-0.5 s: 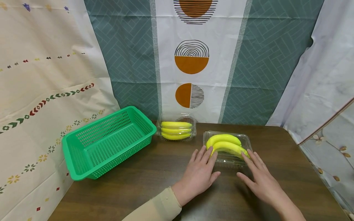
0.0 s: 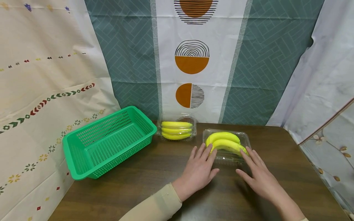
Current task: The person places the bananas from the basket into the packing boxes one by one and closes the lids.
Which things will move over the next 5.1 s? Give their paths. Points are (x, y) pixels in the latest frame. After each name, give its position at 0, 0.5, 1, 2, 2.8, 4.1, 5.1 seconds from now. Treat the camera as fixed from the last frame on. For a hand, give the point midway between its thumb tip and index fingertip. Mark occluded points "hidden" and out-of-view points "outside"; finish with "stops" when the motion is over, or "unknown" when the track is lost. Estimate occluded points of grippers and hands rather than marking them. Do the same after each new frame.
clear plastic box of bananas: (226, 146) (225, 143) (224, 140) (222, 135) (221, 132) hidden hidden
right hand: (237, 161) (236, 157) (234, 153) (232, 146) (230, 142) unknown

